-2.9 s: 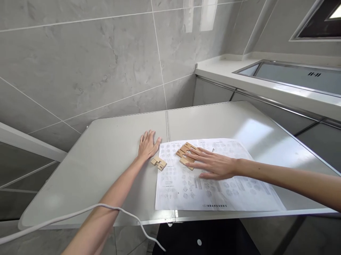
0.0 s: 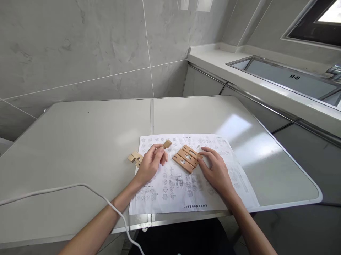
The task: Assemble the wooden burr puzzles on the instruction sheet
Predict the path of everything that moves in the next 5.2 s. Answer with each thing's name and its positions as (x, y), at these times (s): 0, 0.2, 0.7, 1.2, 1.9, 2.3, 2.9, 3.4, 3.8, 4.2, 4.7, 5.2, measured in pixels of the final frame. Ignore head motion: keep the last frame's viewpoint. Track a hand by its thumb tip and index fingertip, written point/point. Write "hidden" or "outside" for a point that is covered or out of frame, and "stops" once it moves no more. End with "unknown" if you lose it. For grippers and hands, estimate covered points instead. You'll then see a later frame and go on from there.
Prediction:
small light notched wooden piece: (164, 147) (160, 148) (161, 148) (158, 148) (148, 145) (148, 147) (143, 148) stops
brown wooden plank with notched slot: (183, 164) (183, 164) (183, 164) (183, 164) (183, 164) (183, 164) (183, 164) (185, 164) (180, 168) (179, 171) (174, 171) (177, 172)
brown wooden plank with closed slot: (191, 152) (191, 152) (191, 152) (191, 152) (191, 152) (191, 152) (191, 152) (191, 152) (191, 152) (192, 153) (200, 151) (199, 162)
left hand: (163, 148)/(166, 152) (158, 146)/(164, 152) (160, 146)/(166, 151) (155, 149)/(161, 148) (146, 146)/(152, 146) (144, 149)/(152, 147) (170, 163)/(179, 160) (173, 167)/(184, 163) (176, 171)/(179, 167) (179, 174)/(177, 172) (177, 177)/(178, 167) (178, 178)/(173, 174)
right hand: (199, 158)/(198, 154) (199, 157)/(198, 154) (200, 157)/(198, 154) (200, 156)/(199, 154) (200, 157)/(199, 154) (200, 157)/(199, 154) (200, 157)/(199, 154) (199, 157)/(198, 154) (199, 158)/(198, 154) (199, 158)/(200, 157) (206, 158)/(206, 159) (203, 172)/(205, 172)

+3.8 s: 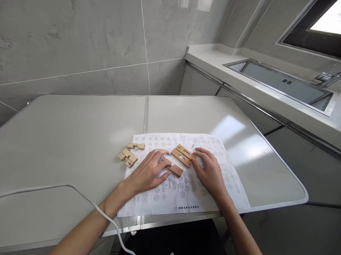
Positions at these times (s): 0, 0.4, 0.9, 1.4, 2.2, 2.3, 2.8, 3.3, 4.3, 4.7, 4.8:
brown wooden plank with notched slot: (173, 169) (171, 172) (166, 172) (170, 173) (171, 170) (172, 171) (170, 174) stops
brown wooden plank with closed slot: (185, 152) (186, 153) (193, 152) (192, 164) (187, 165) (186, 166) (186, 168) (185, 170) stops
left hand: (169, 172)/(172, 168) (172, 175)/(170, 174) (170, 178)/(170, 168) (171, 179)/(166, 176) (173, 171)/(178, 167) (174, 173)/(180, 173) (173, 175)/(180, 173) (174, 176)/(179, 176) (176, 175)/(180, 176) stops
right hand: (193, 159)/(192, 155) (192, 159)/(194, 158) (199, 159)/(200, 160) (196, 173)/(198, 173) (191, 177)/(192, 180) (190, 176)/(192, 181) (188, 178)/(193, 183) (186, 181)/(194, 187) (185, 180)/(182, 165) stops

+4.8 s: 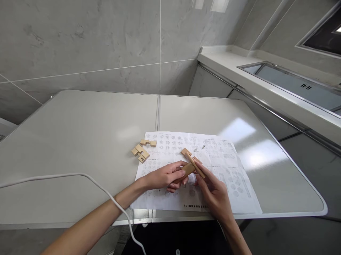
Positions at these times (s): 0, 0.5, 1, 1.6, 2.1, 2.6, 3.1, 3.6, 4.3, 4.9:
brown wooden plank with notched slot: (183, 172) (183, 174) (183, 172) (183, 172) (185, 172) (189, 171) stops
left hand: (190, 172)/(191, 175) (190, 173)/(192, 175) (190, 171)/(189, 176) (190, 171)/(187, 175) (192, 173)/(190, 176) (193, 174)/(189, 179) (192, 172)/(189, 177) (193, 171)/(192, 175) (191, 166)/(192, 176) (189, 164)/(188, 177)

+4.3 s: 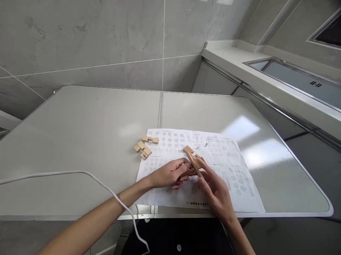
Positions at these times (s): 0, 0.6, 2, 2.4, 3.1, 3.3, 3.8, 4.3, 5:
brown wooden plank with notched slot: (191, 169) (193, 168) (187, 156) (189, 160) stops
brown wooden plank with side notch: (192, 153) (192, 153) (209, 162) (215, 168) (215, 170) (220, 170) (217, 170) (214, 170) (219, 170)
brown wooden plank with closed slot: (195, 166) (195, 168) (188, 156) (191, 160) stops
left hand: (194, 164)/(194, 173) (192, 162)/(191, 174) (189, 160)/(188, 164) (190, 165)/(190, 168) stops
right hand: (198, 177)/(196, 160) (204, 170)/(201, 157) (211, 166)/(210, 167) (216, 168)/(216, 170) (221, 167)/(215, 172) (225, 166)/(218, 168) (220, 166)/(215, 173) (215, 168)/(213, 170) (218, 168)/(215, 177)

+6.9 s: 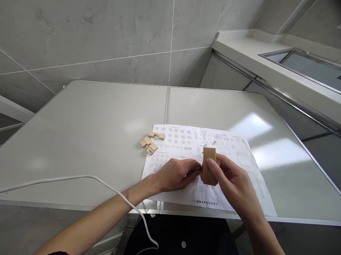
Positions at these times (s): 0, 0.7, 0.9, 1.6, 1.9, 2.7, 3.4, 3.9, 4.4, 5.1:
brown wooden plank with notched slot: (200, 169) (203, 174) (203, 174) (203, 174) (203, 174) (203, 176) (202, 176) (206, 181) (206, 180) (201, 174)
brown wooden plank with side notch: (209, 166) (210, 173) (210, 172) (210, 172) (209, 174) (210, 178) (208, 180) (211, 177) (205, 170) (202, 168)
brown wooden plank with closed slot: (202, 174) (203, 181) (203, 181) hidden hidden hidden hidden (202, 187) (202, 185) (198, 178)
left hand: (199, 172)/(200, 173) (202, 179)/(200, 176) (201, 178)/(200, 176) (201, 177)/(198, 177) (201, 177)/(198, 177) (203, 180)/(199, 175) (195, 176)/(198, 176) (198, 176)/(198, 180) (198, 168)/(201, 169) (197, 191)/(198, 164)
right hand: (209, 160)/(207, 169) (208, 163)/(209, 180) (207, 163)/(209, 175) (208, 163)/(206, 160) (207, 164)/(203, 158) (202, 193)/(207, 159) (202, 191)/(207, 160) (204, 183)/(205, 167) (208, 165)/(202, 167) (204, 161)/(197, 166)

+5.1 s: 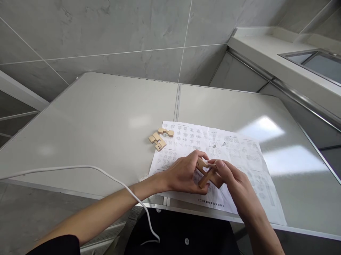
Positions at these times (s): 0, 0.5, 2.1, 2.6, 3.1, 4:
brown wooden plank with notched slot: (210, 173) (210, 166) (208, 179) (205, 180) (204, 172) (210, 170)
brown wooden plank with side notch: (212, 166) (218, 169) (207, 167) (204, 169) (207, 170) (215, 168)
brown wooden plank with closed slot: (207, 177) (208, 171) (202, 177) (198, 179) (201, 177) (207, 173)
left hand: (205, 190)/(207, 162) (219, 191)/(209, 150) (205, 161)/(205, 163) (201, 158)/(202, 163) (214, 188)/(217, 159) (216, 193)/(218, 155)
right hand: (215, 160)/(206, 164) (225, 154)/(209, 159) (217, 160)/(199, 166) (205, 165)/(196, 170) (208, 166)/(203, 171) (212, 165)/(208, 164)

